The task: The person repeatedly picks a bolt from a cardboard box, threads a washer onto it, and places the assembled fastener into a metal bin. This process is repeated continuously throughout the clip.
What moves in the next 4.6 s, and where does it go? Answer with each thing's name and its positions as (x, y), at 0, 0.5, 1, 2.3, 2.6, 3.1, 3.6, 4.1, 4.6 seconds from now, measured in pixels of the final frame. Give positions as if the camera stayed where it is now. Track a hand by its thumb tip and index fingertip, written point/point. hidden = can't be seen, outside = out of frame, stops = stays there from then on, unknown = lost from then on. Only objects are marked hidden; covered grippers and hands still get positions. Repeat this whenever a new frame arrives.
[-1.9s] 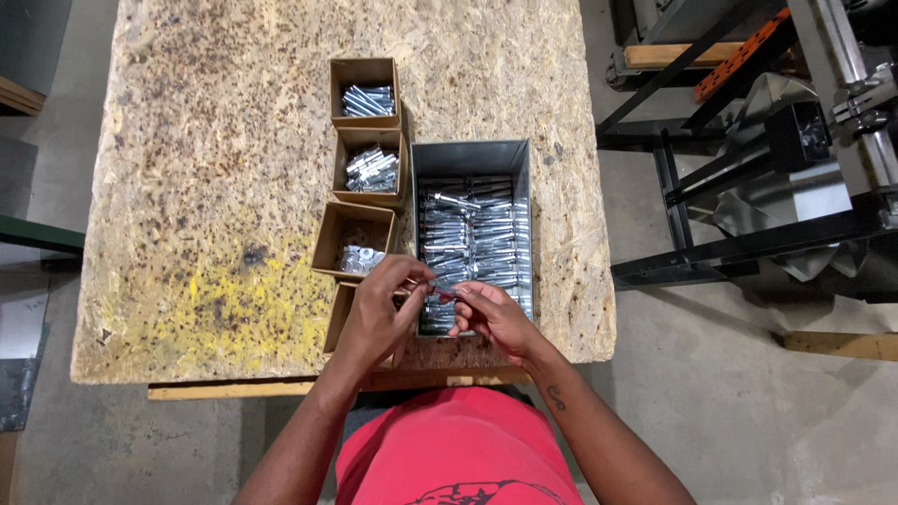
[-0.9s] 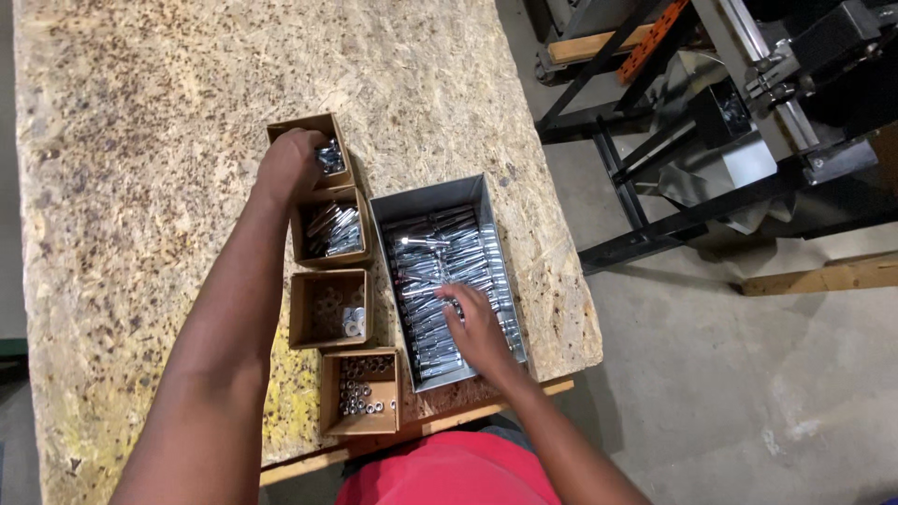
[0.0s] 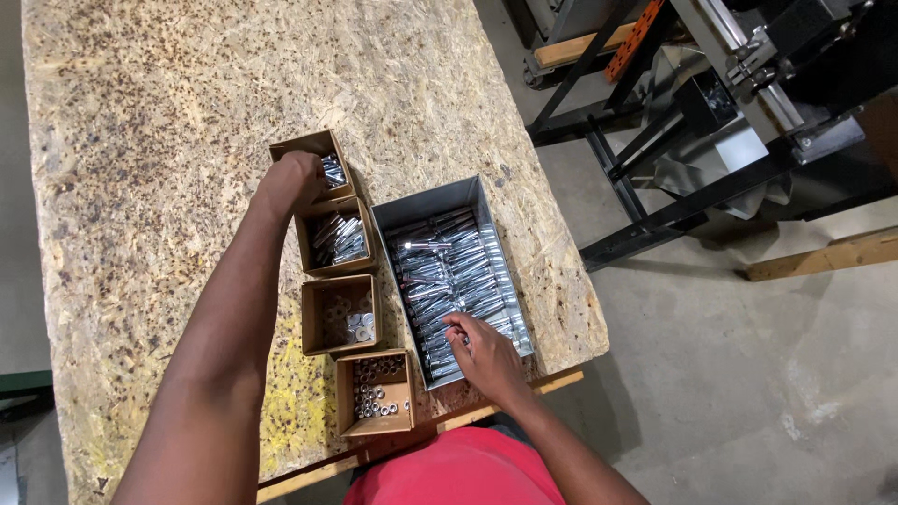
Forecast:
steel anchor bolt: hidden hidden (407, 305) (460, 317) (448, 326) (460, 317) (416, 330) (429, 347) (424, 354)
shiny metal sleeve: hidden hidden hidden (435, 312) (405, 325) (394, 321) (408, 330) (426, 346) (420, 353)
left hand: (321, 181)/(322, 183) (328, 180)/(335, 179) (401, 266)/(406, 259) (416, 326)/(421, 317) (425, 346)/(409, 296) (379, 324)/(386, 310) (406, 333)/(412, 318) (370, 311)/(372, 300) (345, 314)/(351, 319)
right hand: (452, 336)/(447, 322) (451, 340)/(445, 326) (451, 327)/(449, 295) (434, 319)/(437, 302) (417, 329)/(414, 321) (467, 309)/(449, 309) (438, 316)/(425, 309) (438, 335)/(422, 345) (434, 343)/(421, 351)

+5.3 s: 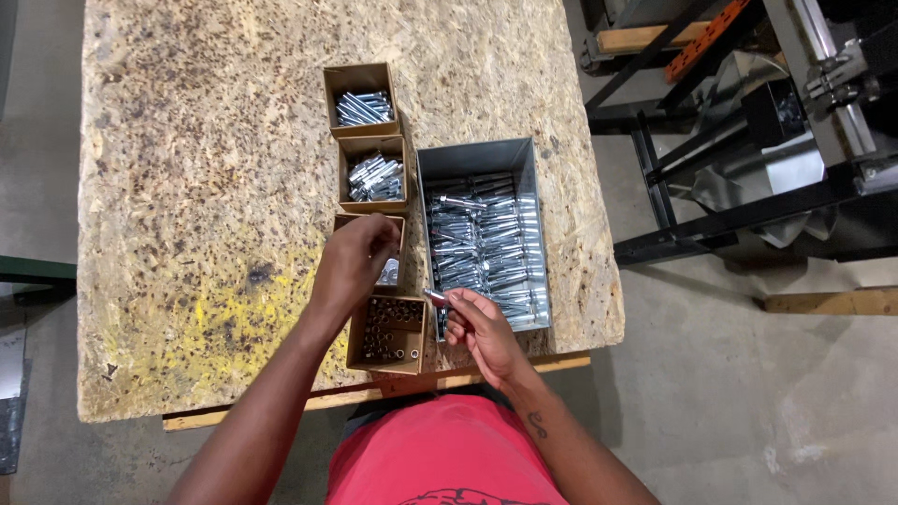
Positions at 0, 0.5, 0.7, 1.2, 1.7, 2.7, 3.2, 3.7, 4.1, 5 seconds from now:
steel anchor bolt: (443, 300) (445, 300) (444, 297) (467, 290) (464, 298) (445, 299) (444, 301) (444, 292) (449, 288) (454, 299)
shiny metal sleeve: (441, 299) (451, 296) (456, 294) (467, 291) (464, 299) (446, 301) (446, 301) (445, 292) (451, 288) (454, 299)
flat steel washer: hidden (437, 293) (437, 290) (462, 278) (461, 289) (438, 294) (436, 297) (435, 292) (442, 286) (440, 300)
small hex nut: hidden hidden hidden hidden hidden (423, 301) (424, 294) (427, 291) (439, 285) (437, 300)
left hand: (392, 254)/(395, 248) (428, 287)/(432, 285) (432, 293)/(444, 294) (405, 331)/(405, 333) (400, 325)/(404, 330) (427, 305)/(422, 292) (429, 298)/(418, 283) (429, 298)/(425, 282) (437, 289)/(440, 274) (453, 302)/(436, 288)
right hand: (452, 297)/(440, 298) (446, 292)/(432, 289) (445, 291)/(431, 289) (478, 284)/(460, 280) (476, 291)/(460, 291) (456, 291)/(447, 294) (453, 294)/(444, 300) (458, 287)/(444, 289) (458, 283)/(444, 285) (461, 292)/(446, 301)

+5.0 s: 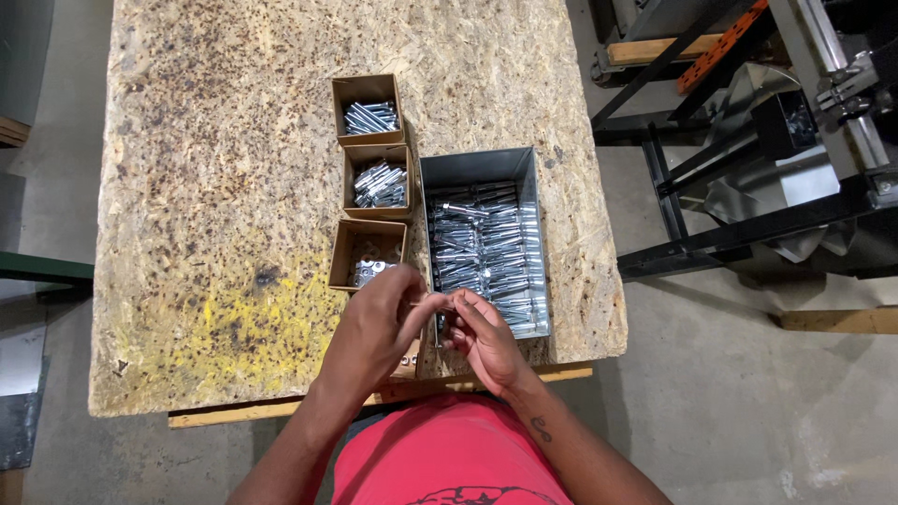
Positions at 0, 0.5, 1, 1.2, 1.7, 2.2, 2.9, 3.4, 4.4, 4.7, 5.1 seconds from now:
steel anchor bolt: (449, 304) (448, 315) (450, 319) (447, 319) (456, 307) (462, 253) (478, 236) (478, 236) hidden hidden hidden
shiny metal sleeve: (449, 304) (448, 315) (450, 319) (447, 319) (456, 307) (462, 253) (478, 236) (478, 236) hidden hidden hidden
flat steel washer: (436, 305) (436, 312) (437, 318) (438, 305) (441, 276) (444, 250) hidden hidden hidden hidden hidden
small hex nut: (431, 304) (431, 311) (433, 317) (434, 304) (437, 274) (440, 250) hidden hidden hidden hidden hidden
steel anchor bolt: hidden hidden hidden hidden hidden hidden hidden hidden (459, 318) (441, 329) (445, 342)
left hand: (445, 306)/(430, 292) (448, 316)/(436, 308) (437, 320)/(430, 309) (429, 315)/(428, 315) (438, 307)/(441, 299) (363, 168)/(359, 160) (378, 118)/(379, 103) (365, 118)/(360, 126) (448, 317)/(450, 317) (382, 203)/(384, 190) (395, 193)/(386, 178)
right hand: (456, 297)/(442, 306) (457, 311)/(444, 316) (460, 313)/(445, 318) (460, 311)/(445, 316) (468, 296)/(455, 301) (481, 254)/(471, 250) (472, 308)/(465, 289) (467, 311)/(464, 292) (470, 315)/(458, 309) (461, 333)/(447, 326) (466, 349)/(452, 340)

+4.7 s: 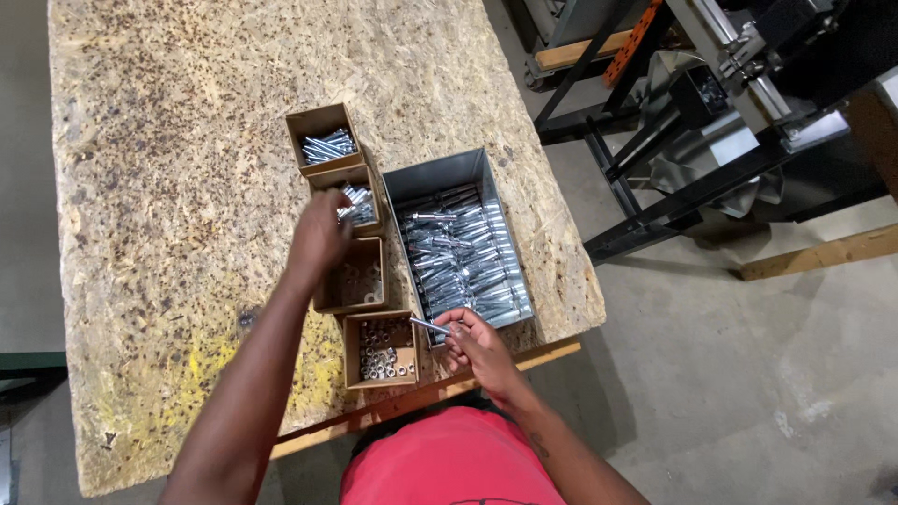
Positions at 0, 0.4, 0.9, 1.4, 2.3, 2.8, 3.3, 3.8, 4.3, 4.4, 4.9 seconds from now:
steel anchor bolt: (432, 327) (439, 339) (433, 337) (416, 324) (411, 299) (415, 315) (428, 331) (430, 335) (424, 324) stops
shiny metal sleeve: hidden hidden hidden (356, 177) (371, 276) (401, 311) (426, 330) (429, 335) (422, 324) stops
flat steel washer: hidden hidden hidden hidden hidden hidden hidden hidden (377, 282) (389, 300) (401, 321)
left hand: (354, 221)/(354, 208) (365, 212)/(353, 199) (367, 212)/(360, 214) (367, 206)/(360, 200) (363, 274)/(368, 255) (398, 313)/(401, 302) (361, 282)/(360, 268) (366, 256)/(362, 267) (377, 282)/(378, 276) (382, 298)/(384, 289) (398, 312)/(403, 307)
right hand: (452, 326)/(438, 324) (460, 341)/(445, 337) (452, 336)/(438, 333) (432, 335)/(422, 327) (431, 311)/(422, 296) (445, 313)/(430, 305) (438, 328)/(426, 325) (441, 334)/(430, 329) (435, 326)/(424, 321) (434, 324)/(424, 316) (428, 320)/(420, 314)

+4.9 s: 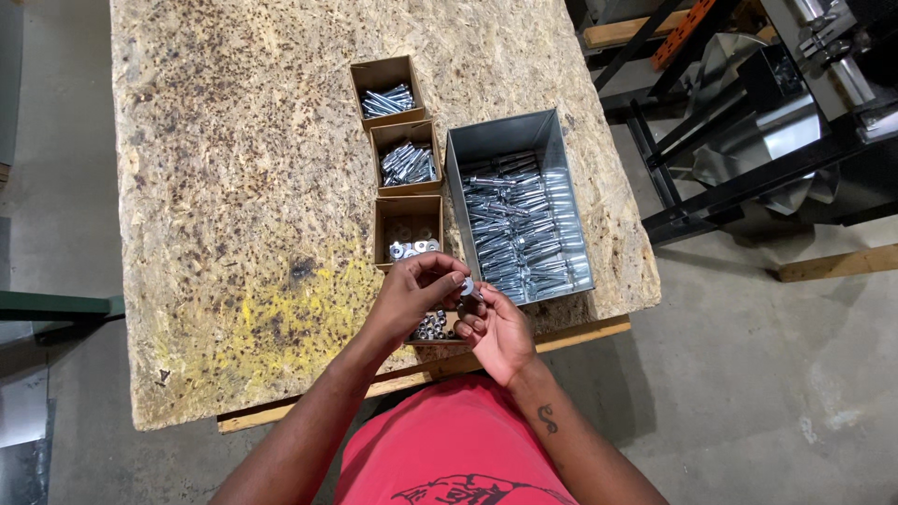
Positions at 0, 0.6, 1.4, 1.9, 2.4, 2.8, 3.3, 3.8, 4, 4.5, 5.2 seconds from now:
steel anchor bolt: (474, 293) (501, 285) (523, 271) (512, 273) (526, 265) (535, 257) (539, 260) (535, 258) (535, 256) (539, 254) (540, 250)
shiny metal sleeve: (476, 295) (501, 288) (525, 272) (514, 272) (526, 265) (535, 257) (539, 260) (535, 258) (535, 256) (539, 254) (540, 250)
flat steel washer: (466, 286) (497, 277) (517, 266) (502, 274) (515, 266) hidden hidden hidden (518, 255) (521, 253) (527, 251)
small hex nut: hidden hidden hidden (512, 264) (533, 256) hidden hidden hidden (537, 247) (534, 247) (546, 241)
left hand: (465, 277)/(468, 272) (437, 313)/(440, 314) (442, 310)/(443, 305) (510, 267)/(507, 259) (535, 258)/(527, 252) (540, 251)/(531, 245) (543, 250)/(532, 249) (536, 237)/(526, 250) (538, 249)/(530, 237) (540, 253)/(533, 241) (547, 237)/(545, 232)
right hand: (482, 291)/(474, 284) (509, 278)/(506, 276) (534, 263)/(528, 262) (522, 267)/(512, 266) (532, 257)/(519, 259) (549, 249)/(533, 254) (550, 252)/(538, 255) (553, 250)/(538, 250) (552, 250)/(537, 247) (558, 246)/(543, 245) (552, 241)/(539, 240)

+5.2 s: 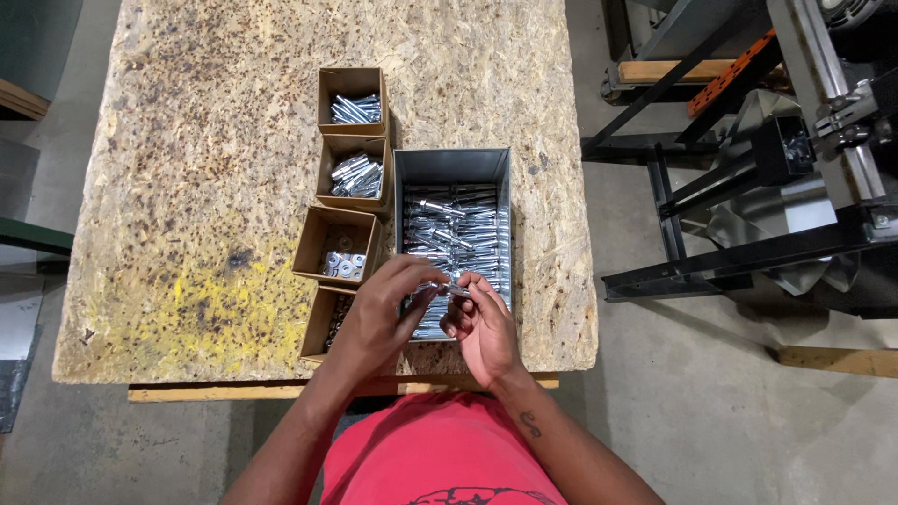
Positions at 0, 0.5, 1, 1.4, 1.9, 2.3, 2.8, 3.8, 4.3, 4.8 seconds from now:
steel anchor bolt: (457, 290) (458, 296) (455, 300) (447, 303) (442, 308) (432, 304) (422, 315) hidden hidden hidden
shiny metal sleeve: (457, 290) (458, 296) (455, 300) (447, 303) (442, 308) (432, 304) (422, 315) hidden hidden hidden
left hand: (439, 285)/(442, 277) (447, 300)/(458, 280) (441, 300)/(434, 278) (426, 307)/(433, 294) (424, 311)/(424, 305) (408, 306)/(412, 301) stops
right hand: (470, 284)/(460, 280) (473, 288)/(462, 286) (468, 294)/(456, 292) (462, 299)/(450, 295) (458, 299)/(446, 296) (451, 296)/(435, 295) (428, 317)/(416, 325) (449, 244)/(446, 232) (429, 239)/(423, 228) (443, 222)/(435, 203)

